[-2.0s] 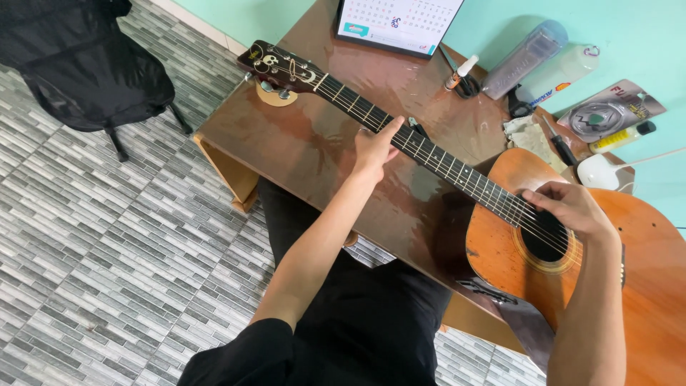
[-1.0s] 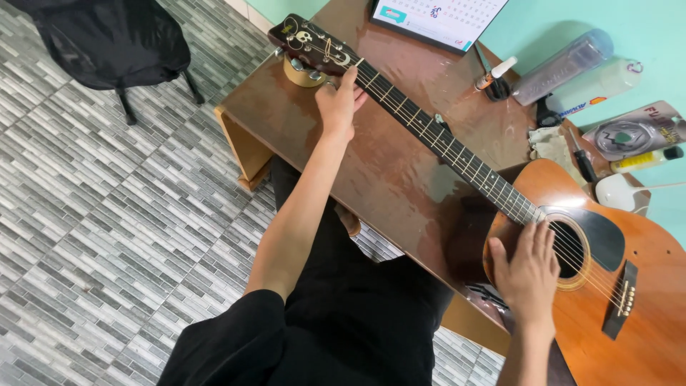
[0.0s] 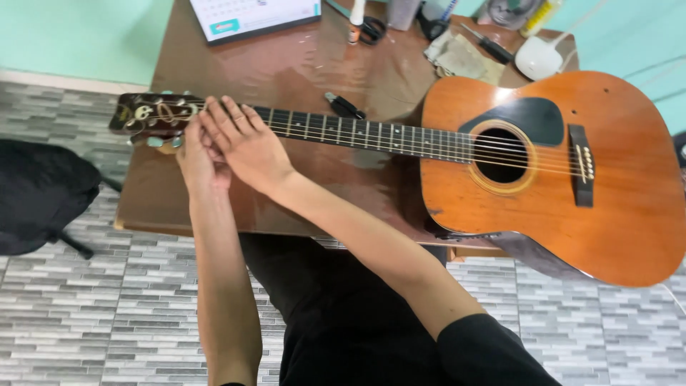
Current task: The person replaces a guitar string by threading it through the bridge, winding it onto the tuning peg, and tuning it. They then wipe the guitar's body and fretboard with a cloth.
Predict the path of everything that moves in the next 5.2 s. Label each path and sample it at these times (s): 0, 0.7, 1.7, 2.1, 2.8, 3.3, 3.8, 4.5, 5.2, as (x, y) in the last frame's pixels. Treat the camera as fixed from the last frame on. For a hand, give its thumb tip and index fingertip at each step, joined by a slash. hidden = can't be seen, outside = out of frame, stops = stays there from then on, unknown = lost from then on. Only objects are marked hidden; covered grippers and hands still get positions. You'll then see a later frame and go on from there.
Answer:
left hand: (196, 123)/(206, 127) (204, 99)/(203, 115) (388, 136)/(393, 128) (562, 143)/(570, 142) (581, 136)/(581, 143) (576, 137)/(580, 145) (576, 136)/(583, 146) (538, 200)/(552, 185) (356, 127)/(358, 122)
right hand: (214, 145)/(201, 113) (274, 170)/(260, 121) (578, 145)/(599, 154) (601, 154)/(602, 152) (601, 178)/(600, 183) (599, 179)/(598, 190) (604, 180)/(602, 192) (556, 161)/(582, 141) (491, 220)/(502, 201)

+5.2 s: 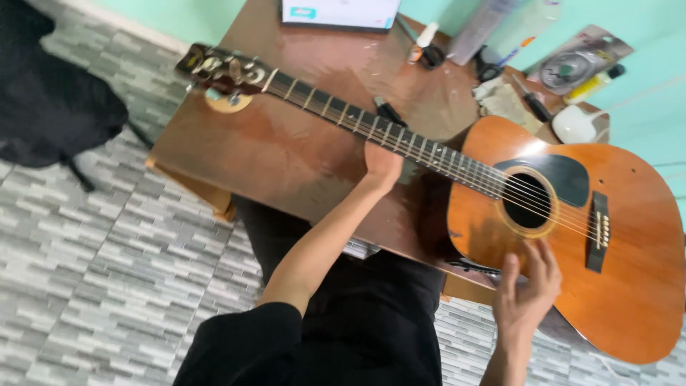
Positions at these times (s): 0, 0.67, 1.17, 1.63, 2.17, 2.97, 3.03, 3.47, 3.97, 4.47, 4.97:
flat beige cloth: (519, 110) (519, 110) (519, 110) (519, 110) (519, 110) (552, 95) (547, 75) (608, 52) (429, 220) (465, 252) (450, 248)
black string cutter tool: (388, 112) (427, 83) stops
left hand: (399, 136)/(401, 133) (409, 161)/(412, 142) (417, 245)/(426, 195) (352, 174)/(350, 172) (359, 186)/(353, 197) (358, 181)/(352, 192) (359, 179)/(354, 191) (366, 180)/(363, 183) (385, 222)/(416, 223) (442, 244)/(433, 199) (430, 286)/(428, 256)
right hand: (514, 254)/(527, 240) (494, 260)/(499, 250) (428, 265)/(427, 227) (372, 245)/(372, 201) (556, 106)/(547, 107) (580, 90)/(563, 63) (570, 87)/(566, 55) (649, 59)/(641, 53) (501, 273)/(476, 224) outside/(501, 277) (510, 272)/(519, 249)

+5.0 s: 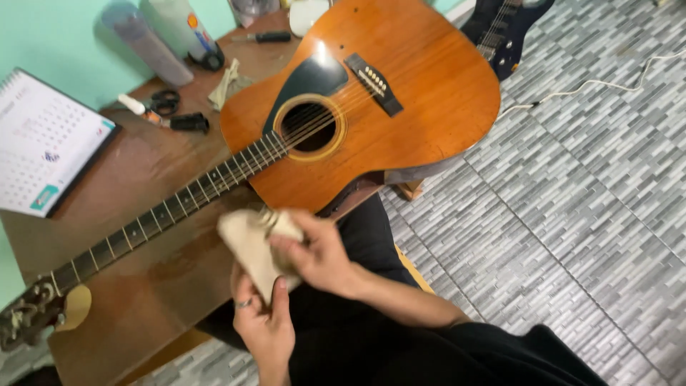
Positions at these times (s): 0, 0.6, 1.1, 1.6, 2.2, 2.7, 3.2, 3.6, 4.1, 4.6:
flat beige cloth: (259, 249) (262, 303) (283, 290) (322, 206) (311, 234) (317, 274) (297, 266) (293, 256) (275, 263) (277, 279)
left hand: (278, 284)/(256, 269) (236, 282)/(248, 249) (250, 270)/(268, 254) (285, 209)/(268, 195) (266, 239)/(263, 264) (355, 314)/(279, 272) (259, 271)/(271, 268) (294, 290)/(267, 261) (276, 295)/(251, 266) (271, 294)/(256, 276)
right hand: (272, 240)/(267, 216) (246, 284)/(234, 257) (280, 255)/(265, 239) (350, 161)/(361, 126) (357, 178)/(359, 171) (314, 233)/(315, 207) (307, 235)/(311, 234) (323, 224)/(335, 201) (309, 286)/(291, 243) (298, 269)/(294, 261)

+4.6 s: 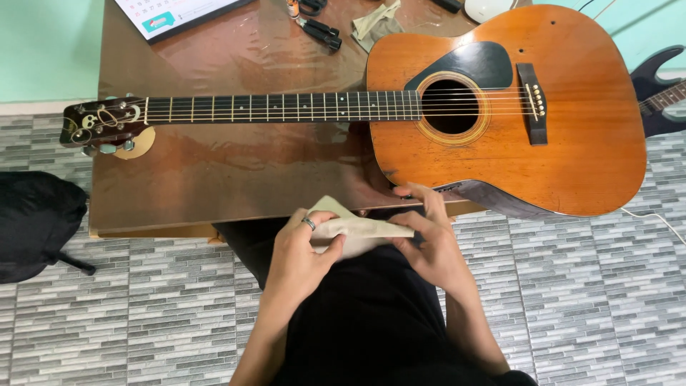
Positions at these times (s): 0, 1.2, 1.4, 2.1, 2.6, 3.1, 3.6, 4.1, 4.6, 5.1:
flat beige cloth: (354, 229) (367, 234) (379, 197) (372, 242) (430, 157) (497, 160) (396, 155) (383, 158) (391, 158) (498, 165)
left hand: (342, 240)/(337, 216) (331, 203)/(328, 193) (314, 224)/(338, 194) (349, 225)/(340, 218) (402, 160)/(390, 152) (391, 178)/(386, 154) (352, 174)/(346, 149) (331, 150)/(317, 133) (307, 106)/(299, 115) (299, 112)/(291, 120)
right hand: (385, 233)/(386, 224) (392, 256)/(387, 214) (425, 210)/(415, 205) (393, 228)/(398, 214) (416, 168)/(413, 147) (479, 170)/(497, 146) (381, 161)/(409, 130) (354, 158)/(388, 126) (353, 145)/(387, 126) (483, 162)/(507, 145)

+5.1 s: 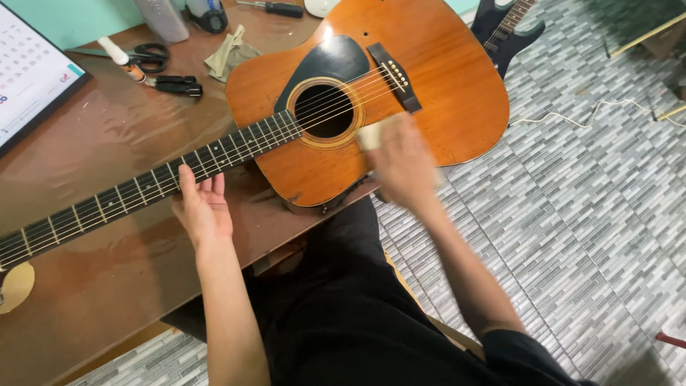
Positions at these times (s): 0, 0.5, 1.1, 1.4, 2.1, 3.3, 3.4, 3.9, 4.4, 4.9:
flat beige cloth: (388, 145) (420, 124) (414, 58) (388, 41) (394, 7) (307, 37) (328, 26) (241, 85) (206, 113) (250, 62)
right hand: (374, 148)/(386, 125) (411, 129)/(413, 101) (411, 58)/(395, 39) (388, 42)/(370, 26) outside (286, 42)/(292, 21) (315, 29)/(321, 4) (239, 96)/(220, 60) (223, 131)/(194, 116) (245, 73)/(244, 47)

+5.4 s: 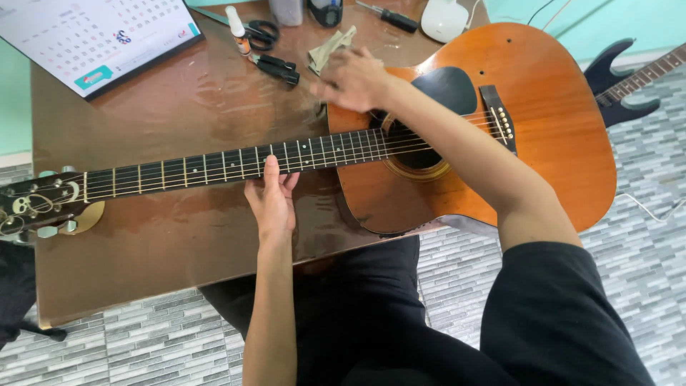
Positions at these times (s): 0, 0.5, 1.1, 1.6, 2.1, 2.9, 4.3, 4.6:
flat beige cloth: (343, 84) (339, 90) (333, 97) hidden hidden (597, 153) (365, 207) (338, 183)
left hand: (269, 159)/(263, 170) (270, 160)/(253, 181) (269, 158)/(265, 169) (269, 160)/(258, 171) (267, 161)/(260, 175) (269, 160)/(244, 178) (270, 160)/(255, 168) (269, 160)/(258, 164)
right hand: (312, 88)/(321, 88) (399, 56)/(416, 74) (318, 128)/(326, 137) (406, 57)/(419, 70) unknown

